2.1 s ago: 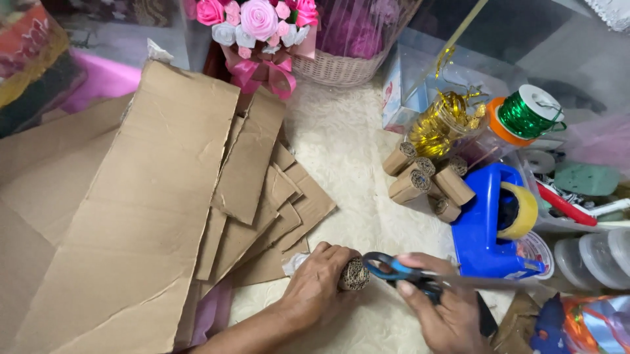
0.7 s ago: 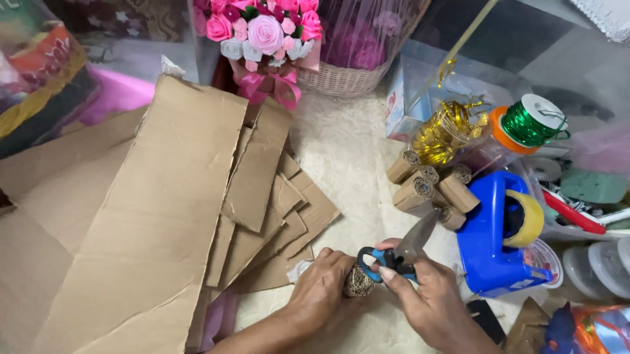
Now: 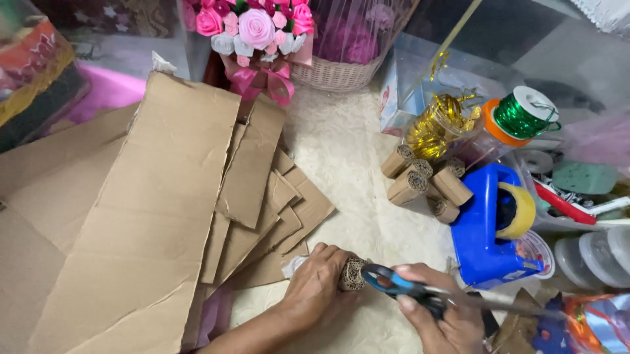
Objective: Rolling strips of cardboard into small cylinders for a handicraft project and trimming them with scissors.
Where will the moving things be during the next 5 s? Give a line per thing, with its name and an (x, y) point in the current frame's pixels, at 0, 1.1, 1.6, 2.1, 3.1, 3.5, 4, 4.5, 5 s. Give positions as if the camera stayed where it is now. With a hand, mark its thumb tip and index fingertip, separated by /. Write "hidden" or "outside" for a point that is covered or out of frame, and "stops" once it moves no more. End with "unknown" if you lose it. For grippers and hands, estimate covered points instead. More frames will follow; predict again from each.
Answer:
blue and black scissors: (433, 293) (395, 267) (381, 255) (378, 251) (431, 265) (390, 259) (439, 263) (394, 248) (377, 248)
left hand: (357, 294)/(357, 262) (354, 293)/(343, 272) (352, 291)/(348, 269) (347, 289)/(344, 272) (357, 295)/(355, 264) (357, 292)/(351, 265) (358, 296)/(355, 261) (358, 297)/(353, 264) (356, 293)/(345, 270)
right hand: (404, 293)/(406, 271) (378, 275)/(374, 249) (370, 268)/(363, 246) (365, 262)/(359, 242) (408, 273)/(408, 247) (377, 270)/(371, 248) (415, 268)/(416, 242) (383, 261)/(376, 241) (369, 262)/(361, 242)

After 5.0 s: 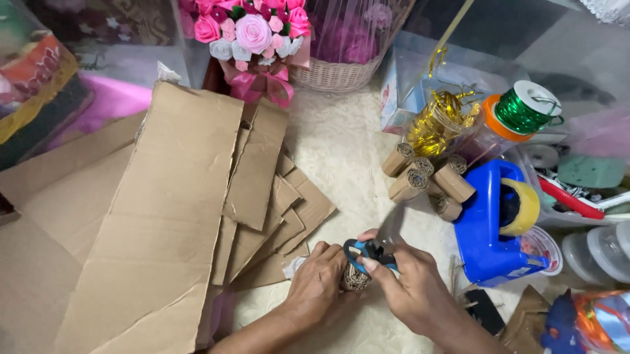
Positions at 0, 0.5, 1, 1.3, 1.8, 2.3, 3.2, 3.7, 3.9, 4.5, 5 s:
blue and black scissors: (377, 247) (372, 274) (416, 284) (393, 275) (430, 268) (400, 280) (392, 275) (432, 259) (404, 254) (443, 225) (394, 238)
rolled cardboard cylinder: (354, 276) (347, 280) (352, 276) (351, 277) (354, 275) (351, 278) (353, 278) (356, 274) (355, 274) (347, 261) (339, 252)
left hand: (359, 292)/(347, 270) (355, 285)/(354, 264) (364, 294)/(356, 260) (362, 292)/(353, 264) (363, 295)/(353, 262) (361, 291)/(355, 263) (363, 292)/(351, 264) (362, 294)/(356, 261) (364, 295)/(355, 261) (369, 284)/(360, 259) (359, 267)/(353, 253)
right hand: (369, 261)/(360, 241) (364, 285)/(355, 263) (391, 288)/(390, 264) (380, 285)/(374, 261) (401, 271)/(402, 248) (380, 288)/(379, 262) (380, 281)/(381, 256) (405, 266)/(409, 241) (392, 265)/(388, 243) (424, 238)/(426, 212) (390, 248)/(408, 222)

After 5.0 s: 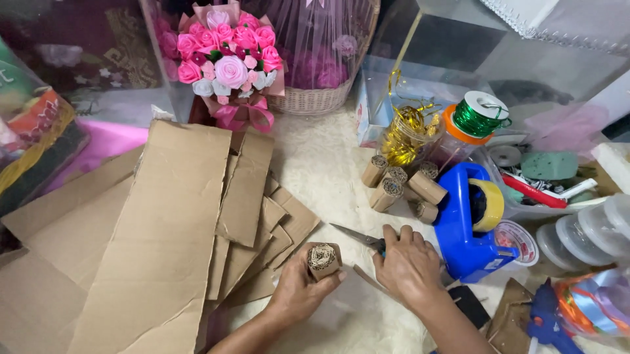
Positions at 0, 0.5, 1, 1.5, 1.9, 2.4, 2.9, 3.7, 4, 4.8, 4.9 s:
blue and black scissors: (376, 244) (381, 248) (381, 248) (375, 247) (381, 226) (388, 235) (354, 244) (392, 212) (383, 236) (393, 247) (393, 247)
rolled cardboard cylinder: (324, 261) (326, 266) (327, 264) (335, 273) (336, 272) (337, 273) (337, 277) (340, 275) (326, 266) (335, 274) (338, 279)
left hand: (343, 272)/(336, 260) (332, 279)/(327, 272) (340, 276)/(330, 260) (344, 287)/(336, 260) (344, 290)/(339, 261) (347, 292)/(340, 261) (347, 288)/(334, 260) (347, 291)/(338, 260) (352, 283)/(341, 261) (350, 295)/(347, 257) (355, 296)/(350, 258)
right hand: (373, 253)/(388, 227) (330, 283)/(317, 255) (332, 273)/(332, 233) (376, 262)/(385, 234) (390, 236)/(388, 237) (378, 242)/(382, 222) (347, 255)/(351, 238) (388, 226)/(390, 207) (401, 246)/(391, 221) (352, 284)/(348, 252) (356, 286)/(353, 256)

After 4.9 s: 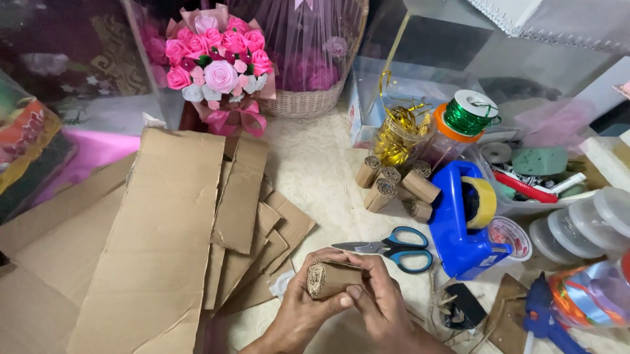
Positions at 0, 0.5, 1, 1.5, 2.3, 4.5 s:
rolled cardboard cylinder: (334, 280) (355, 300) (383, 334) (408, 303) (391, 247) hidden
left hand: (351, 297)/(345, 259) (320, 254)/(361, 274) (360, 335)/(384, 309) (409, 316)/(403, 262) (393, 254)/(388, 214) unknown
right hand: (352, 287)/(348, 257) (378, 310)/(359, 282) (397, 347)/(373, 332) (460, 302)/(439, 256) (497, 231)/(496, 243) (495, 257)/(489, 272)

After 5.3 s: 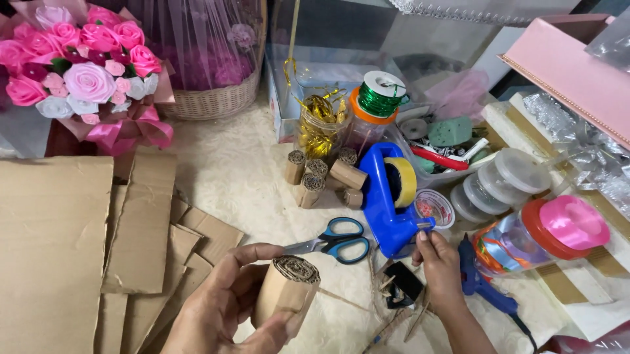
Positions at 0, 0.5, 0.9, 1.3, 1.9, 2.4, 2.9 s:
rolled cardboard cylinder: (286, 293) (285, 284) (273, 267) (266, 261) (267, 262) (265, 267) (263, 268)
piece of clear tape: (424, 228) (417, 238) (351, 304) (286, 266) (281, 259) hidden hidden
left hand: (293, 318)/(280, 253) (290, 297)/(281, 245) (277, 275)/(272, 239) (276, 279)/(264, 232) (281, 279)/(263, 231) (282, 271)/(264, 242) (273, 264)/(258, 246)
right hand: (421, 233)/(416, 250) (412, 245)/(421, 267) (344, 285)/(362, 302) (288, 273)/(326, 277) (291, 261)/(309, 271) (299, 271)/(310, 277) (288, 270)/(316, 273)

